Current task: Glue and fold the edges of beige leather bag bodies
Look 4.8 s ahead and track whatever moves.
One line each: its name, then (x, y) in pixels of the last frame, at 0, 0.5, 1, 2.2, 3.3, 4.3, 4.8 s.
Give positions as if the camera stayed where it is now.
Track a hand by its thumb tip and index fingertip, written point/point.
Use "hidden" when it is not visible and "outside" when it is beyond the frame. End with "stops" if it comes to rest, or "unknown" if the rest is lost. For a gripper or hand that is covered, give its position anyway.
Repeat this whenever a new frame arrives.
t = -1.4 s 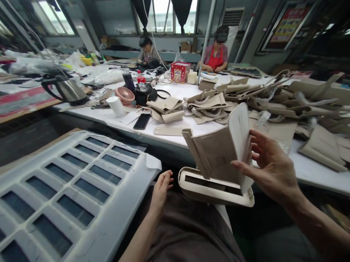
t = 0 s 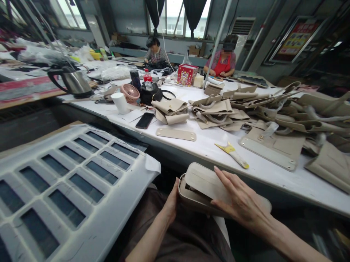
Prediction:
cream oblong base insert panel: (219, 188) (215, 196) (214, 196) (219, 198) (219, 198) (221, 198) (222, 196)
beige leather bag body: (205, 205) (203, 209) (200, 209) (200, 205) (204, 204) (210, 199) (209, 194)
right hand: (217, 197)/(217, 171) (216, 201)/(206, 187) (204, 197)/(200, 193) (194, 194)/(189, 182) (193, 195)/(187, 186) (193, 194)/(189, 185) (196, 190)/(188, 182)

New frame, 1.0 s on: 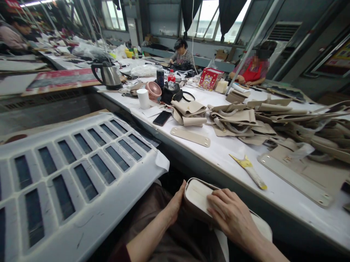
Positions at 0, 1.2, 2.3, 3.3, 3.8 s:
cream oblong base insert panel: (221, 209) (227, 213) (227, 213) (229, 213) (231, 212)
beige leather bag body: (205, 218) (207, 215) (211, 215) (219, 211) (219, 206)
right hand: (211, 207)/(207, 201) (200, 200)/(197, 188) (198, 202)/(194, 191) (199, 201)/(196, 190) (202, 198)/(196, 187)

